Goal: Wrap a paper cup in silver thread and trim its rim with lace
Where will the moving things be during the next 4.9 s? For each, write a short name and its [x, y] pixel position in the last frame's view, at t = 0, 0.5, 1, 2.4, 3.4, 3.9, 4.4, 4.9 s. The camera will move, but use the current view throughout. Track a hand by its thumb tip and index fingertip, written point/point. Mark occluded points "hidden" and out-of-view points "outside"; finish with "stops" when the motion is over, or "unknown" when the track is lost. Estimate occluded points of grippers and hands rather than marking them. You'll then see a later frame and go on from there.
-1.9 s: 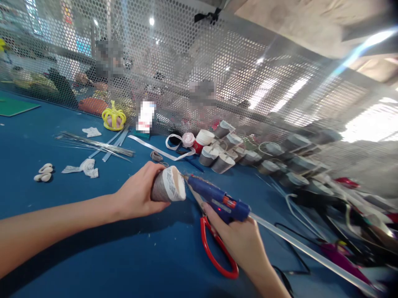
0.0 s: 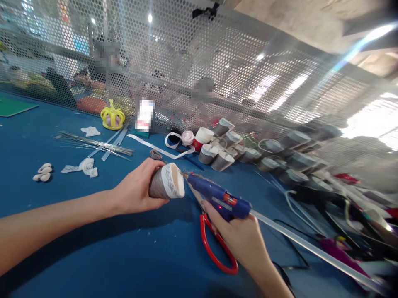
thread-wrapped paper cup with lace rim: [167, 181] [168, 186] [167, 181] [167, 182] [168, 182] [166, 181] [167, 191] [166, 190]
blue hot glue gun: [221, 199] [221, 200] [221, 200] [217, 193] [216, 186] [215, 191] [225, 192] [219, 196]
left hand: [165, 198]/[167, 169] [166, 204]/[169, 173] [166, 199]/[167, 167] [168, 202]/[169, 169] [169, 206]/[165, 166] [168, 203]/[165, 166] [164, 216]/[171, 180] [164, 216]/[171, 183]
right hand: [211, 206]/[202, 201] [219, 208]/[200, 201] [211, 206]/[201, 203] [199, 196]/[197, 210] [209, 194]/[204, 203] [199, 195]/[197, 207] [208, 200]/[207, 207] [204, 203]/[213, 221]

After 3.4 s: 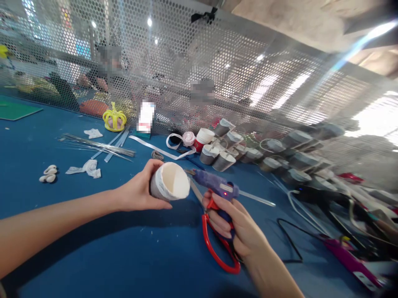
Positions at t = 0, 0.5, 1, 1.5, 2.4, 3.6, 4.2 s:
thread-wrapped paper cup with lace rim: [170, 182] [168, 181] [169, 191] [168, 190] [167, 187] stops
blue hot glue gun: [218, 186] [216, 191] [226, 191] [220, 195] stops
left hand: [171, 205]/[167, 167] [170, 203]/[167, 167] [166, 216]/[173, 180] [167, 216]/[172, 183] [166, 210]/[169, 177] stops
right hand: [210, 193]/[206, 202] [200, 195]/[199, 207] [210, 199]/[209, 206] [205, 203]/[215, 220] [207, 203]/[221, 222] [205, 203]/[214, 220] [206, 204]/[209, 217]

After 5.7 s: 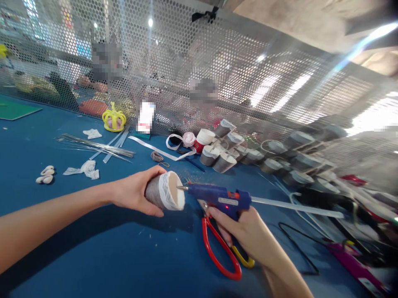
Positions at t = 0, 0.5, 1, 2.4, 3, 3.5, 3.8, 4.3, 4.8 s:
thread-wrapped paper cup with lace rim: [165, 191] [165, 191] [168, 185] [166, 182] [166, 180] [167, 186] [167, 188] [165, 211] [165, 208]
blue hot glue gun: [221, 198] [222, 200] [233, 192] [220, 194] [217, 193] [226, 192] [224, 194] [223, 200] [218, 202]
left hand: [162, 217]/[170, 182] [162, 216]/[170, 179] [162, 207]/[172, 174] [167, 208]/[168, 165] [168, 206]/[170, 168] [166, 212]/[173, 172] [164, 215]/[173, 179] [148, 248]/[174, 214] [144, 250]/[176, 216]
right hand: [206, 206]/[223, 233] [207, 207]/[228, 237] [218, 198]/[214, 208] [210, 201]/[208, 211] [211, 202]/[203, 211] [214, 200]/[208, 210] [208, 203]/[209, 215] [210, 209]/[210, 218] [206, 215]/[208, 225]

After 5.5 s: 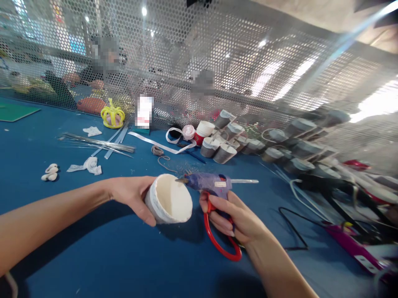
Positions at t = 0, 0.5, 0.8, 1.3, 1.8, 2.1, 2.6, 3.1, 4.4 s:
thread-wrapped paper cup with lace rim: [169, 199] [167, 195] [166, 195] [165, 190] [166, 192] [165, 192] [164, 180] [167, 180] [171, 195]
blue hot glue gun: [211, 184] [214, 186] [219, 186] [215, 190] [213, 189] [217, 189] [216, 188] [226, 182] [226, 179]
left hand: [149, 240]/[183, 200] [156, 225]/[180, 193] [154, 228]/[178, 194] [161, 215]/[177, 189] [161, 218]/[178, 189] [159, 219]/[177, 188] [162, 203]/[170, 171] [166, 200]/[171, 174] [155, 207]/[181, 189]
right hand: [207, 196]/[203, 207] [206, 197]/[205, 209] [205, 196]/[209, 207] [201, 201]/[227, 225] [197, 197]/[214, 218] [202, 198]/[216, 217] [204, 198]/[225, 221] [208, 189]/[206, 196] [217, 188]/[208, 193]

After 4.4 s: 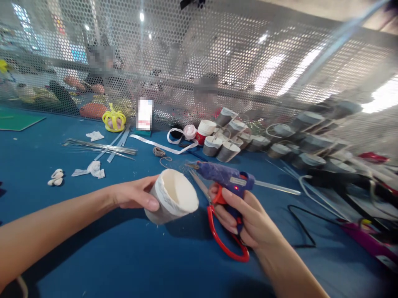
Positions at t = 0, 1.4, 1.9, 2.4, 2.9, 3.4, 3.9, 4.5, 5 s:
thread-wrapped paper cup with lace rim: [172, 196] [161, 194] [161, 196] [159, 192] [159, 191] [159, 191] [159, 190] [162, 191] [159, 195]
blue hot glue gun: [228, 178] [211, 186] [207, 184] [226, 184] [222, 185] [222, 185] [221, 185] [216, 186] [223, 188]
left hand: [156, 209]/[182, 190] [150, 156]/[176, 195] [149, 157]/[172, 197] [151, 156]/[172, 193] [152, 156]/[175, 187] [151, 157]/[174, 187] [154, 155]/[173, 187] [164, 166]/[165, 183] [156, 157]/[173, 192]
right hand: [218, 187]/[210, 194] [207, 196]/[202, 206] [205, 194]/[201, 206] [212, 193]/[207, 199] [207, 195]/[206, 204] [207, 193]/[206, 203] [206, 194]/[204, 203] [203, 196]/[208, 212] [208, 198]/[212, 212]

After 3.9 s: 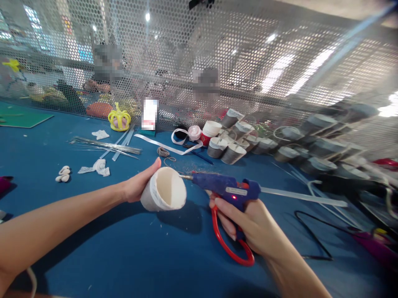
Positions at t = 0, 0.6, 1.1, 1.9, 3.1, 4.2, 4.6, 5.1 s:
thread-wrapped paper cup with lace rim: [164, 190] [167, 190] [163, 195] [165, 197] [165, 182] [154, 157] [158, 161] [158, 161]
blue hot glue gun: [228, 187] [222, 188] [229, 190] [228, 191] [217, 194] [226, 164] [221, 167] [216, 166]
left hand: [159, 155]/[178, 188] [170, 166]/[170, 183] [161, 157]/[177, 192] [166, 164]/[176, 189] [165, 158]/[174, 178] [160, 169]/[153, 152] [159, 176]/[156, 154] [122, 152]/[126, 154]
right hand: [211, 196]/[209, 204] [208, 197]/[213, 214] [214, 199]/[217, 214] [210, 202]/[237, 234] [206, 205]/[233, 235] [220, 168]/[222, 176] [221, 169]/[227, 181] [224, 170]/[224, 172]

